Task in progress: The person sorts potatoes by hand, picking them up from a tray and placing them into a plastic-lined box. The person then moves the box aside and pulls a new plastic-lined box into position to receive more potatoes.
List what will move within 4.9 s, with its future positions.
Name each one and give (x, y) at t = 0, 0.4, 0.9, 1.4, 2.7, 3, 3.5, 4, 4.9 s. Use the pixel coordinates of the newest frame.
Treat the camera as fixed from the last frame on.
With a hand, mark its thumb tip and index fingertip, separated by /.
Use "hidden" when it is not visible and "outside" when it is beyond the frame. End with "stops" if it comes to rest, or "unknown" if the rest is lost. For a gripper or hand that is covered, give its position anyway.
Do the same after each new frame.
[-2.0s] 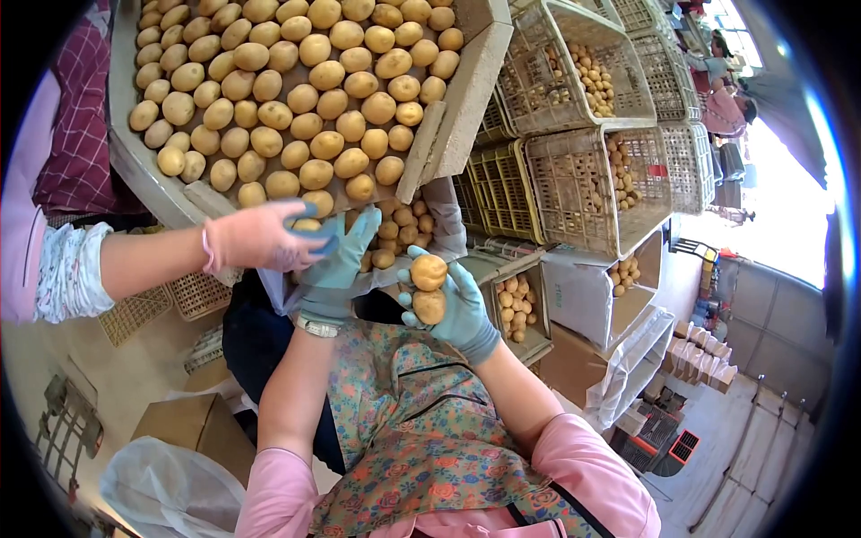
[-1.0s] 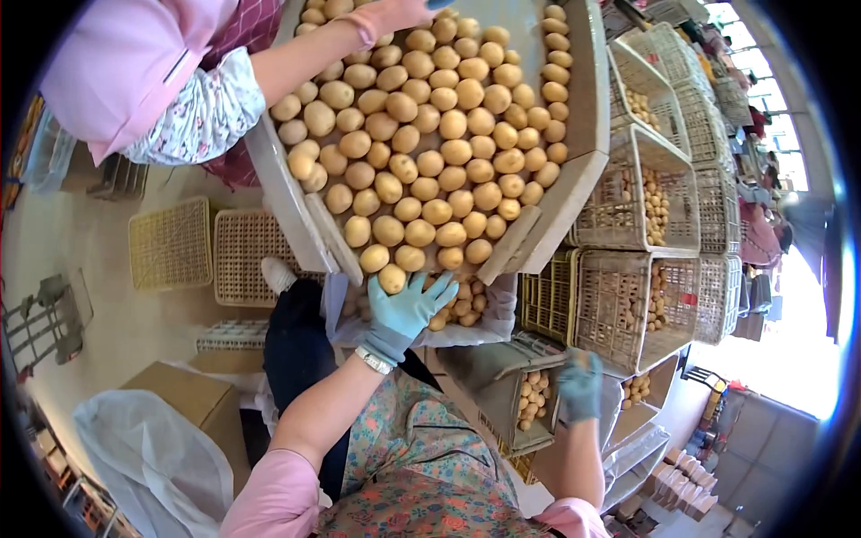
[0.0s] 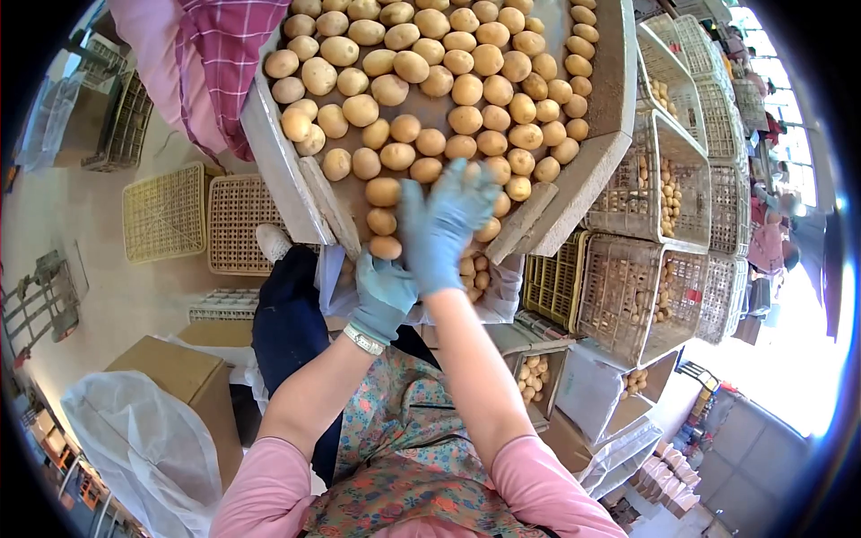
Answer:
left hand: (373, 242)/(403, 226) (371, 239)/(406, 217) (368, 230)/(406, 211) (367, 241)/(392, 219) (427, 261)/(430, 229) (367, 242)/(404, 224) (442, 258)/(428, 218) (381, 241)/(415, 223) (373, 231)/(405, 221)
right hand: (411, 190)/(459, 161) (487, 274)/(481, 241) (488, 271)/(491, 235) (384, 262)/(373, 223) (504, 309)/(509, 284) (388, 242)/(414, 189) (529, 314)/(533, 294) (470, 224)/(464, 204) (456, 216)/(457, 187)

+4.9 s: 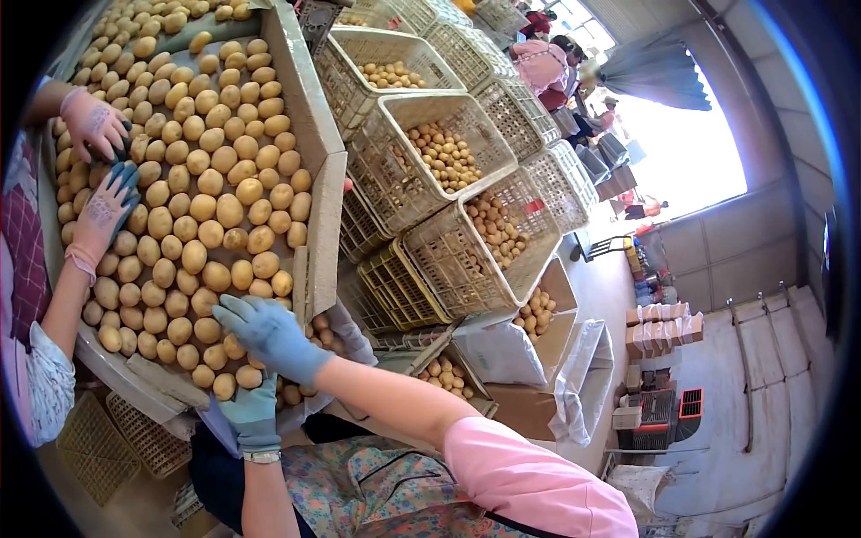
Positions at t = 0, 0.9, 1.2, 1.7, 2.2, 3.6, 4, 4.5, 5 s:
yellow potato: hidden (205, 312) (212, 320) (212, 330) (226, 358) hidden hidden hidden hidden
brownish potato: hidden (154, 301) (154, 301) (154, 301) (154, 301) (188, 307) (188, 329) hidden hidden
left hand: (211, 376)/(229, 351) (219, 380)/(230, 346) (219, 380)/(231, 348) (240, 382)/(230, 351) (262, 373)/(241, 355) (246, 372)/(226, 345) (231, 372)/(228, 350) (212, 378)/(223, 350) (224, 387)/(231, 361)
right hand: (240, 331)/(221, 312) (216, 325)/(207, 300) (220, 340)/(216, 307) (219, 349)/(218, 315) (236, 380)/(226, 339) (224, 284)/(218, 274) (238, 289)/(212, 298) (365, 363)/(363, 355) (221, 392)/(205, 363)

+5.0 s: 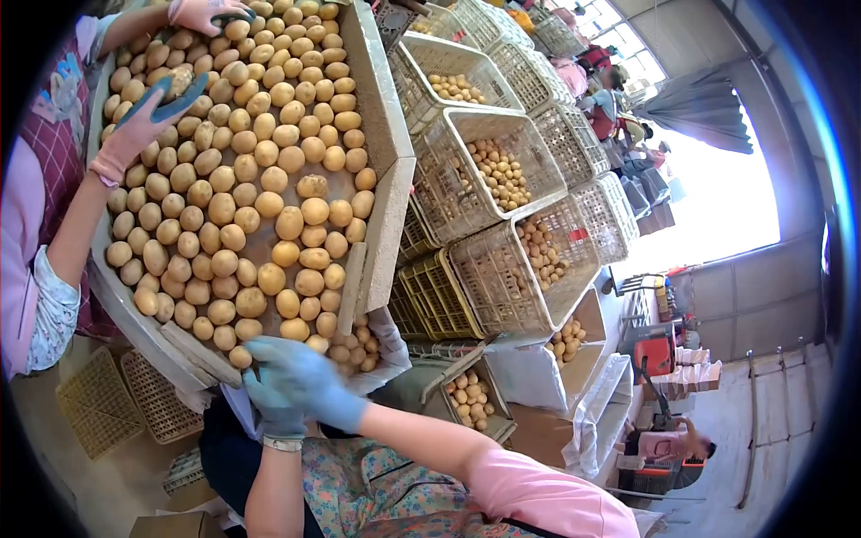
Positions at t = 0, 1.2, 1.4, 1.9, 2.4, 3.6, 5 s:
yellow potato: hidden hidden hidden hidden hidden (397, 396) (553, 360)
left hand: (256, 368)/(268, 344) (253, 351)/(278, 326) (260, 347)/(283, 330) (250, 356)/(266, 339) (254, 345)/(275, 329) (257, 361)/(276, 338) (243, 336)/(263, 319)
right hand: (259, 374)/(248, 342) (441, 394)/(439, 381) (424, 468)/(421, 466) (418, 457)/(415, 454) (311, 403)/(311, 391) (411, 379)/(373, 386) (561, 348)/(557, 355)

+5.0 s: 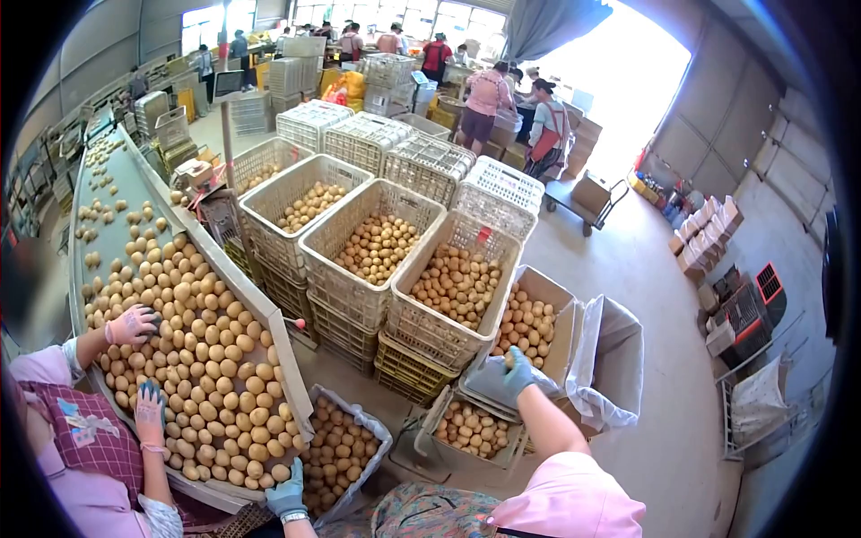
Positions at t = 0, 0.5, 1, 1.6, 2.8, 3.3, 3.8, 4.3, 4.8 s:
left hand: (261, 471)/(269, 455) (259, 479)/(266, 459) (262, 481)/(270, 459) (258, 478)/(267, 455) (259, 476)/(268, 457) (270, 478)/(273, 462) (286, 479)/(280, 466) (272, 480)/(273, 466) (273, 483)/(277, 460)
right hand: (512, 344)/(512, 353) (351, 435)/(341, 425) (293, 437)/(299, 429) (294, 435)/(293, 427) (287, 434)/(288, 426) (284, 431)/(273, 428) (275, 465)/(252, 455) (271, 460)/(250, 446) (259, 478)/(240, 466)

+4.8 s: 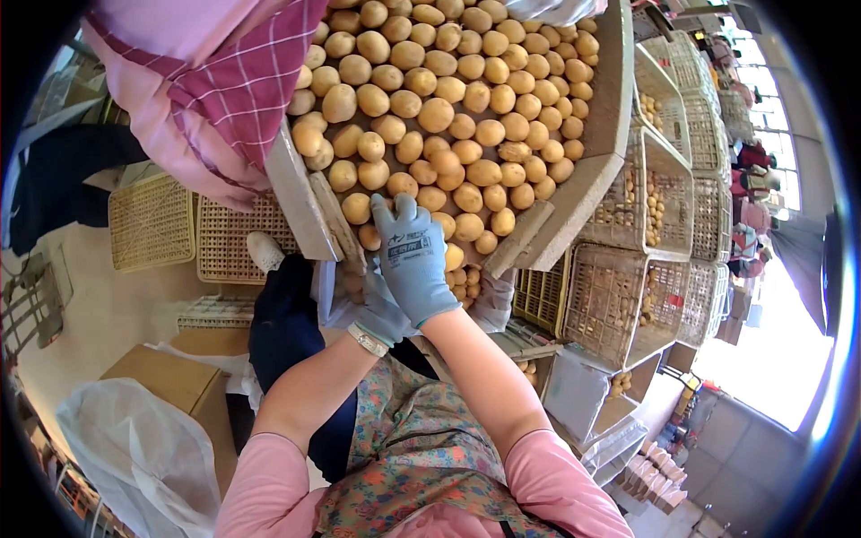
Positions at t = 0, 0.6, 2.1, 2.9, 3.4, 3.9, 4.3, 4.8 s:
yellow potato: hidden (517, 206) (444, 353) (457, 303) (427, 327) (634, 219) hidden hidden
left hand: (397, 266)/(423, 242) (379, 249)/(406, 232) (378, 245)/(414, 229) (419, 274)/(423, 250) (374, 243)/(417, 231) (441, 276)/(424, 237) (385, 261)/(407, 243) (379, 251)/(405, 237)
right hand: (386, 240)/(382, 202) (537, 190)/(519, 179) (450, 326)/(418, 325) (471, 293)/(447, 270) (466, 298)/(413, 296) (644, 232)/(637, 226) (416, 283)/(409, 267) (481, 232)/(485, 202)

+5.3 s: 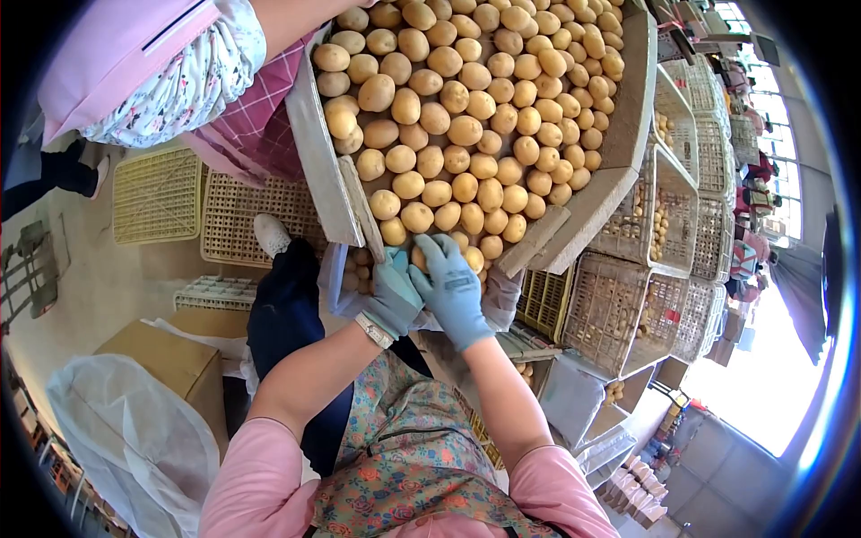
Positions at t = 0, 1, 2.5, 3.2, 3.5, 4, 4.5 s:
yellow potato: (422, 256) (428, 331) hidden hidden hidden hidden hidden
large yellow potato: hidden hidden (491, 222) (481, 224) (492, 263) (494, 297) (493, 319)
left hand: (444, 283)/(433, 259) (392, 237)/(427, 232) (406, 260)/(424, 239) (391, 243)/(431, 230) (436, 266)/(444, 241) (394, 243)/(431, 231) (392, 241)/(439, 230)
right hand: (415, 272)/(422, 242) (456, 304)/(408, 301) (463, 319)/(462, 299) (469, 236)/(489, 211) (493, 269)/(496, 240) (485, 318)/(514, 254) (519, 310)/(480, 291)

